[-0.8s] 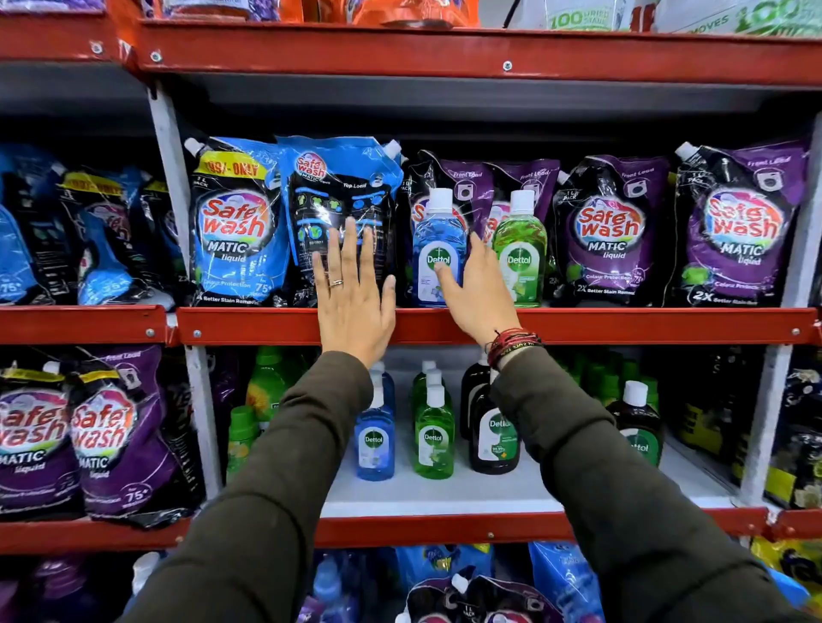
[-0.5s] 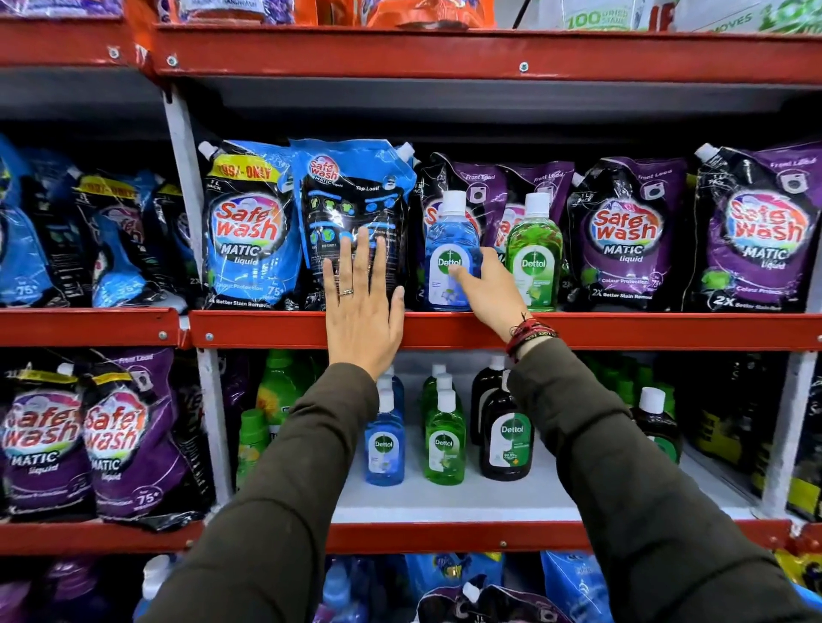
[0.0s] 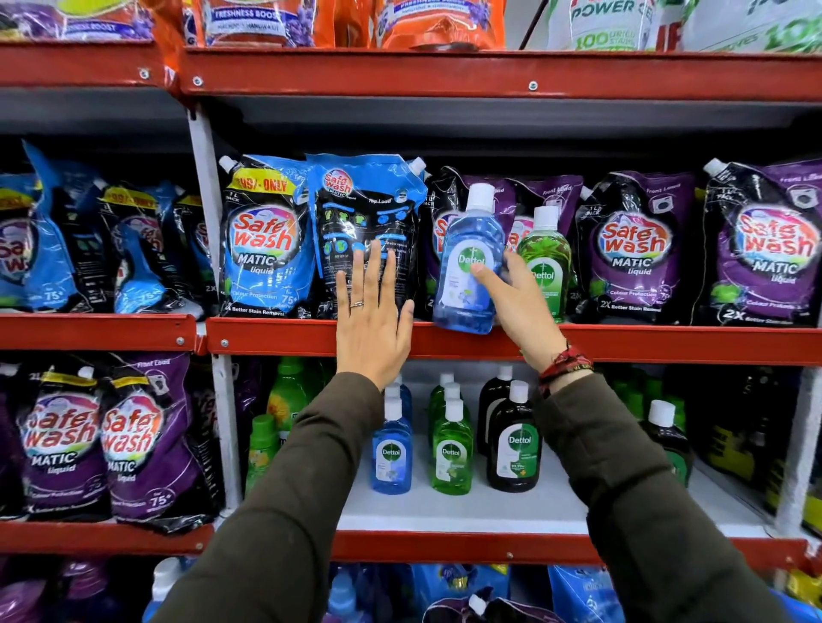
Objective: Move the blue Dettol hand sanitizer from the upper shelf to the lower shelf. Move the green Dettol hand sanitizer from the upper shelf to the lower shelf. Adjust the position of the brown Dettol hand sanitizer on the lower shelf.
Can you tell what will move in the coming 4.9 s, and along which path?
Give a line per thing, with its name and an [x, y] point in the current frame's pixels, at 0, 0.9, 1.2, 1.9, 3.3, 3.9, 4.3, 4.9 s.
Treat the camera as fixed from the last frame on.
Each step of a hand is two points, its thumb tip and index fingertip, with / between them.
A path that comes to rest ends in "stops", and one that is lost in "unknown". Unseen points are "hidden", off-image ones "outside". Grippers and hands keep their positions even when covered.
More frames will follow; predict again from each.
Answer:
blue Dettol bottle: [470, 263] [407, 465] [390, 468] stops
green Dettol bottle: [545, 267] [545, 267] [545, 267] [545, 267] [541, 255] [490, 427] [460, 470] [459, 471]
left hand: [405, 301]/[385, 254] [365, 501]/[356, 461] [363, 525]/[351, 488] [370, 507]/[353, 462] [477, 342]/[460, 297] [440, 455]/[428, 409] [442, 537]/[432, 496] [442, 550]/[433, 511]
right hand: [475, 262]/[479, 251] [412, 475]/[420, 453] [395, 476]/[404, 450] [417, 472]/[427, 438] [550, 268]/[556, 239] [496, 443]/[503, 409] [469, 484]/[477, 453] [487, 475]/[499, 450]

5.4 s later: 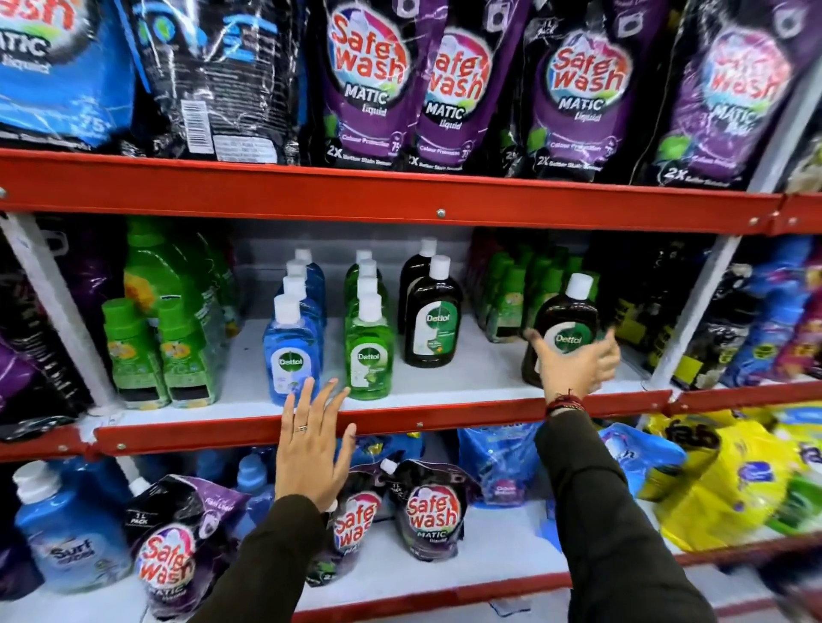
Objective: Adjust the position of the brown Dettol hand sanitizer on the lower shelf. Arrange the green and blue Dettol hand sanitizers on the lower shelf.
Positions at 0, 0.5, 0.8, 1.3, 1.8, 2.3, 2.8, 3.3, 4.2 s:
brown Dettol bottle: [563, 335] [541, 340] [456, 338] [439, 340] stops
left hand: [349, 426]/[340, 389] [349, 425]/[340, 390] [348, 426]/[339, 391] [350, 418]/[351, 385] [445, 365]/[407, 347] [441, 371]/[408, 350] [352, 359]/[336, 346] [352, 364]/[344, 347] [272, 353]/[269, 345]
right hand: [530, 330]/[605, 332] [508, 337]/[573, 331] [425, 338]/[488, 326] [407, 342]/[466, 330] [475, 383]/[464, 361] [474, 385]/[473, 360] [391, 389]/[394, 361] [388, 400]/[389, 362] [311, 405]/[311, 375]

